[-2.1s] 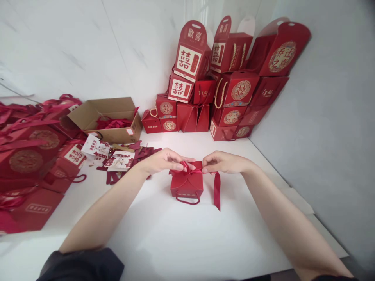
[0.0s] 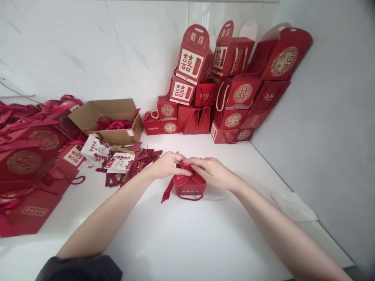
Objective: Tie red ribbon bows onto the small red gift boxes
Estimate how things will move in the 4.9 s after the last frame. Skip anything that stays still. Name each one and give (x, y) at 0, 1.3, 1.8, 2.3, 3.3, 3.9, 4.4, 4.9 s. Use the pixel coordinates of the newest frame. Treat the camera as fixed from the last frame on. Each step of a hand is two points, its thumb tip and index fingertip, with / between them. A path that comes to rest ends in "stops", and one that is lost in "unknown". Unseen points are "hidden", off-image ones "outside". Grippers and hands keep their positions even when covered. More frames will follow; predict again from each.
red satin ribbon: (185, 168) (188, 168) (190, 168) (187, 163) (195, 167) (192, 168) (191, 166) (189, 170)
left hand: (192, 175)/(190, 170) (191, 162)/(188, 165) (191, 161)/(188, 163) (189, 169)/(191, 164) (187, 168)/(191, 171) (191, 172)/(181, 168) (180, 169)/(174, 173) (177, 170)/(177, 162)
right hand: (193, 167)/(182, 165) (192, 167)/(194, 165) (196, 166)/(193, 170) (199, 167)/(194, 169) (197, 162)/(196, 163) (195, 167)/(195, 169) (199, 166)/(203, 169) (203, 160)/(202, 161)

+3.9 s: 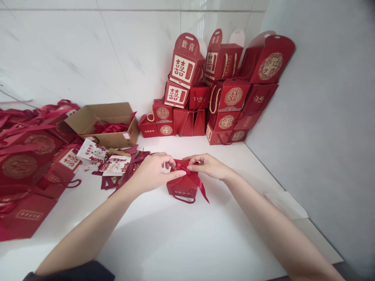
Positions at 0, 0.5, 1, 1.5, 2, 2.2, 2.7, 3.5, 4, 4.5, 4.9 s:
small red gift box with rope handle: (183, 181) (183, 180) (182, 178) (184, 179) (184, 179) (184, 179) (183, 179) (182, 180) (180, 176) (178, 170) (178, 171)
red satin ribbon: (185, 169) (184, 168) (183, 171) (183, 171) (184, 171) (184, 171) (184, 171) (182, 172) (180, 167) (178, 163) (179, 163)
left hand: (184, 173)/(174, 170) (173, 171)/(167, 174) (170, 171)/(171, 164) (176, 179)/(176, 168) (175, 173)/(175, 168) (177, 171)/(175, 170) (179, 175)/(173, 173) (177, 166)/(167, 174) (168, 153)/(166, 161) (165, 161)/(172, 160) (169, 160)/(163, 166)
right hand: (188, 169)/(189, 170) (192, 167)/(196, 171) (196, 161)/(195, 163) (192, 169)/(193, 166) (195, 172)/(196, 169) (197, 173)/(199, 170) (194, 174)/(196, 175) (195, 172)/(198, 177) (194, 168)/(191, 171) (183, 178)/(194, 175) (194, 172)/(203, 181)

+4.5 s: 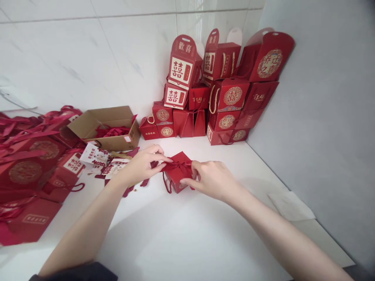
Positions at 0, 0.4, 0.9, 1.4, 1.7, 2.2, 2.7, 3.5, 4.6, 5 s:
small red gift box with rope handle: (178, 173) (179, 173) (180, 175) (180, 174) (182, 177) (183, 178) (182, 177) (181, 172) (185, 187) (184, 187)
red satin ribbon: (179, 165) (179, 165) (179, 167) (180, 167) (182, 168) (185, 167) (186, 167) (187, 166) (183, 180) (184, 180)
left hand: (165, 163)/(172, 162) (169, 162)/(164, 168) (176, 163)/(163, 170) (177, 164)/(165, 172) (177, 163)/(165, 172) (180, 166)/(164, 171) (180, 167)/(167, 174) (183, 169)/(163, 168) (180, 189)/(167, 183) (180, 181)/(166, 181)
right hand: (183, 180)/(194, 177) (195, 173)/(203, 183) (198, 180)/(186, 165) (194, 167)/(193, 170) (193, 163)/(198, 171) (193, 163)/(200, 173) (204, 167)/(210, 173) (174, 188)/(172, 191) (190, 178)/(199, 181) (194, 174)/(200, 179)

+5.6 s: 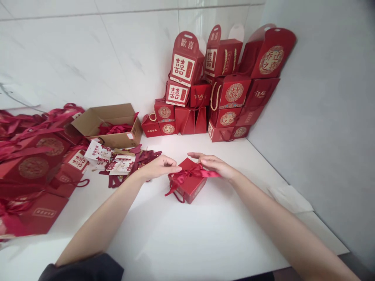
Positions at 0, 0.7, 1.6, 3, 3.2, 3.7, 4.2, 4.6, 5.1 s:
small red gift box with rope handle: (188, 180) (194, 182) (191, 183) (3, 106) (32, 111) (20, 102) stops
red satin ribbon: (189, 173) (197, 169) (191, 174) outside (15, 94) (9, 84) stops
red satin ribbon: hidden hidden hidden hidden hidden hidden (108, 118) (156, 132) (193, 153)
left hand: (183, 169)/(170, 174) (196, 172)/(191, 173) (174, 151)/(172, 153) (14, 108)/outside (47, 109)/outside (103, 118)/(95, 116) (111, 111)/(102, 104) (163, 132)/(157, 109) (193, 165)/(193, 149)
right hand: (201, 162)/(198, 170) (192, 159)/(195, 167) (210, 170)/(219, 183) (202, 178)/(206, 190) (202, 177)/(206, 188) (199, 181)/(205, 191) (200, 180)/(204, 191) (184, 163)/(175, 170) (208, 120)/(189, 128)

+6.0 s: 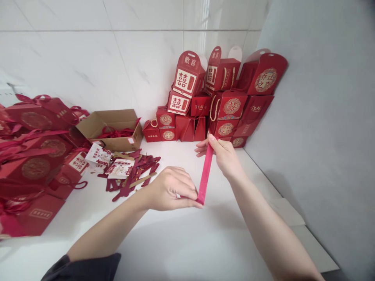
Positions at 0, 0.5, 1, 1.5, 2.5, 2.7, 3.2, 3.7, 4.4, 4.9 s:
red satin ribbon: (204, 178) (214, 201) (208, 229) (198, 226) (185, 183) (189, 189) (230, 184) (213, 198) (220, 198) (219, 198)
small red gift box with rope handle: (262, 75) (262, 75) (262, 75) (259, 74) (196, 165) (196, 167) (196, 167) (199, 165) (197, 168) (196, 168)
left hand: (203, 209)/(203, 211) (212, 265)/(203, 262) outside (191, 271)/(188, 277) (187, 186)/(193, 174) (192, 190)/(190, 183) (186, 178)/(187, 171) (192, 173)/(199, 168) (194, 160)/(199, 159) (196, 162)/(199, 161)
right hand: (210, 134)/(198, 147) (215, 132)/(205, 142) (246, 109)/(259, 103) (247, 75)/(281, 55) (197, 173)/(196, 153) (195, 163)/(182, 153) (236, 177)/(224, 170) (200, 178)/(199, 182) (206, 166)/(212, 175) (202, 164)/(212, 173)

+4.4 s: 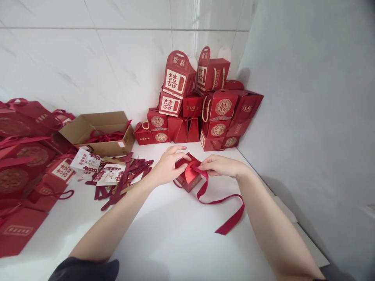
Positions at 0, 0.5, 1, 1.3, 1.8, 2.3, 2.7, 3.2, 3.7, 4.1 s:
red satin ribbon: (214, 202) (213, 203) (211, 187) (215, 190) (211, 192) (210, 192) (210, 192) (210, 192) (216, 190) (216, 191)
small red gift box with rope handle: (189, 173) (189, 172) (184, 173) (184, 172) (187, 180) stops
left hand: (186, 164)/(191, 162) (188, 166)/(192, 165) (180, 151)/(185, 150) (178, 160)/(182, 155) (177, 170)/(183, 160) (181, 160)/(180, 165) (180, 159)/(180, 161) (181, 157)/(177, 165) (164, 151)/(163, 159) (169, 157)/(166, 161)
right hand: (198, 169)/(205, 179) (195, 168)/(205, 176) (188, 157)/(182, 153) (197, 147)/(194, 155) (183, 163)/(187, 173) (183, 163)/(188, 172) (187, 167)/(189, 174) (184, 164)/(186, 174) (191, 169)/(192, 171) (191, 175)/(188, 172)

